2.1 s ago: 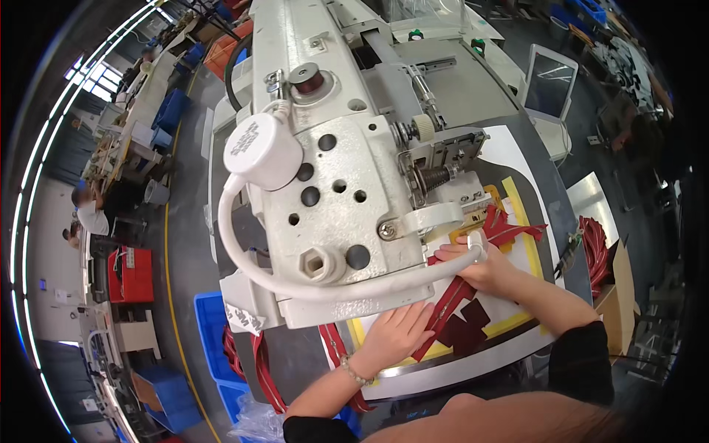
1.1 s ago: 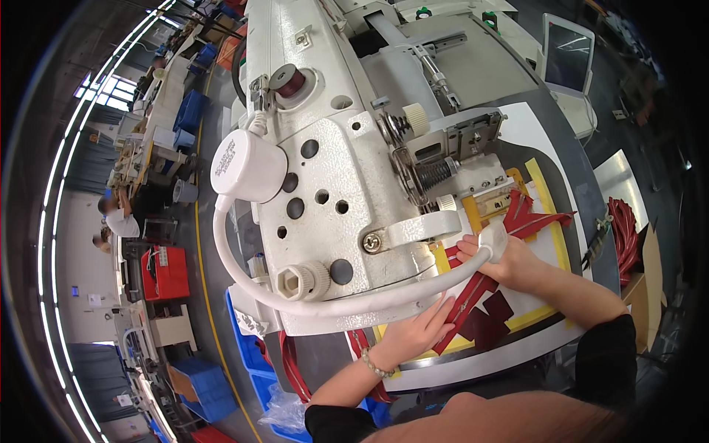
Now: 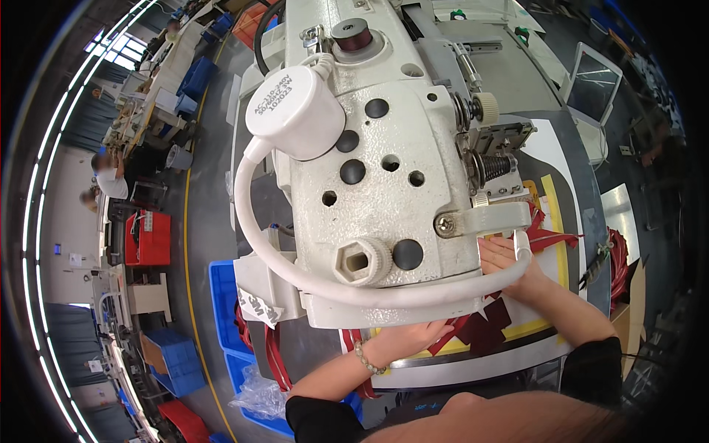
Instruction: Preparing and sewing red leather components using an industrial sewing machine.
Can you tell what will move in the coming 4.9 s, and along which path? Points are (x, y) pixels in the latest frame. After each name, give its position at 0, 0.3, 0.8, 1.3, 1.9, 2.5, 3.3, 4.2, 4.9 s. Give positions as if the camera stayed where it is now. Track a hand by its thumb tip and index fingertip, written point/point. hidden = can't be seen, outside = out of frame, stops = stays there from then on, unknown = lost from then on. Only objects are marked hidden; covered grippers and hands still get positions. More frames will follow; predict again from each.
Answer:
red zipper with leather end tab: (534, 243) (535, 242) (537, 242) (540, 242) (541, 241) (546, 239) (552, 238) (567, 238) (560, 238)
left hand: (447, 326)/(452, 300) (452, 328)/(456, 298) (441, 326)/(447, 300) (445, 329)/(454, 300) (441, 325)/(452, 296) (439, 317)/(459, 296) (452, 331)/(457, 297) (424, 311)/(446, 294) (451, 330)/(450, 290)

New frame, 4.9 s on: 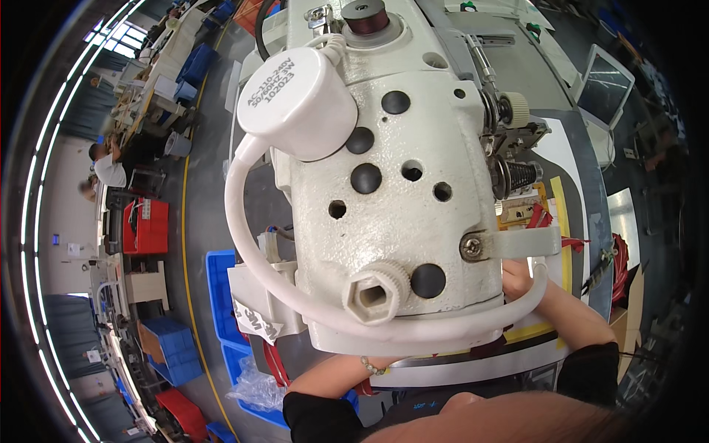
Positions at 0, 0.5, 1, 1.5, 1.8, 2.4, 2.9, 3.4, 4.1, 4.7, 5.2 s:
red zipper with leather end tab: (565, 243) (551, 243) (565, 242) (557, 242) (578, 247) (575, 244) (557, 246) (559, 244) (555, 242) (521, 248) (526, 245)
left hand: (451, 330)/(453, 289) (443, 319)/(461, 299) (445, 316)/(455, 298) (427, 299)/(428, 277) (433, 307)/(441, 286) (435, 313)/(451, 300) (442, 317)/(455, 300) (452, 328)/(459, 303) (446, 322)/(455, 298) (422, 290)/(425, 276) (419, 287)/(433, 267)
right hand: (489, 275)/(475, 261) (472, 296)/(462, 278) (477, 288)/(471, 279) (473, 288)/(467, 276) (476, 290)/(465, 277) (479, 281)/(469, 262) (481, 281)/(473, 263) (482, 280)/(473, 262) (469, 290)/(464, 278) (468, 284)/(461, 273) (469, 289)/(460, 273)

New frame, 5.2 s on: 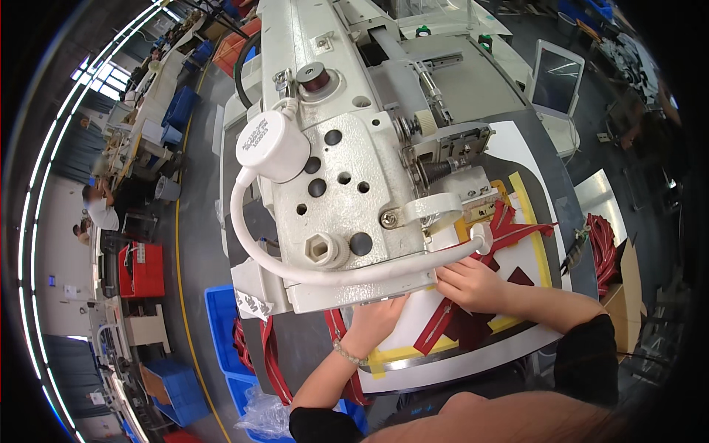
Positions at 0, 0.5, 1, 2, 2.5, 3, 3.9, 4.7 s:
red zipper with leather end tab: (495, 240) (492, 241) (490, 245) (483, 244) (472, 246) (474, 246) (480, 245) (481, 245)
right hand: (448, 290)/(437, 276) (444, 296)/(436, 282) (430, 309)/(421, 289) (429, 286)/(424, 268) (431, 283)/(423, 267) (431, 283)/(424, 267) (427, 286)/(422, 268) (435, 286)/(425, 273)

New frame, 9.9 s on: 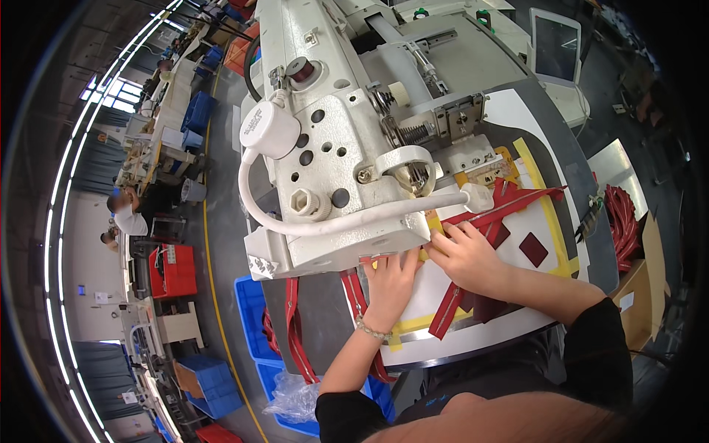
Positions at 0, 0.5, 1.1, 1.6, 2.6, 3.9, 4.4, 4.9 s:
left hand: (418, 264)/(416, 240) (418, 264)/(416, 242) (417, 263)/(414, 242) (412, 261)/(405, 236) (417, 265)/(405, 245) (406, 250)/(399, 242) (402, 249)/(400, 248) (401, 249)/(401, 246)
right hand: (443, 259)/(434, 245) (443, 259)/(433, 245) (452, 259)/(439, 248) (454, 255)/(441, 247) (454, 256)/(444, 249) (448, 217)/(449, 189) (447, 232)/(447, 216) (444, 224)/(451, 224)

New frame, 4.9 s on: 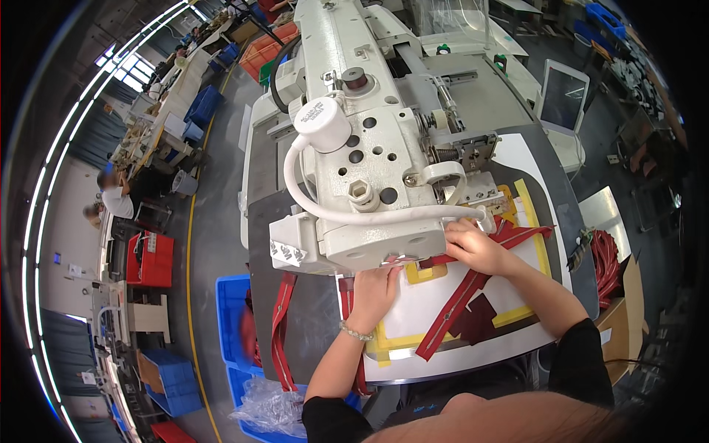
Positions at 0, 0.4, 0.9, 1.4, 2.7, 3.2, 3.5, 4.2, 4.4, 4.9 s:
red zipper with leather end tab: (491, 244) (492, 244) (496, 264) (495, 270) (459, 325) (461, 329) (458, 337) (464, 331) (463, 325) (468, 324)
left hand: (398, 268)/(397, 266) (402, 269)/(399, 269) (406, 275)/(403, 272) (411, 281)/(410, 278) (380, 286)/(401, 303) (411, 293)/(405, 312) (412, 289)/(408, 311) (408, 284)/(415, 303) (413, 290)/(413, 307) (414, 295)/(410, 301)
right hand: (442, 248)/(448, 250) (427, 258)/(435, 255) (451, 302)/(457, 299) (461, 302)/(454, 298) (426, 309)/(433, 318) (425, 306)/(435, 323) (424, 303)/(418, 320) (428, 301)/(431, 310) (429, 306)/(439, 307) (431, 309)/(441, 305)

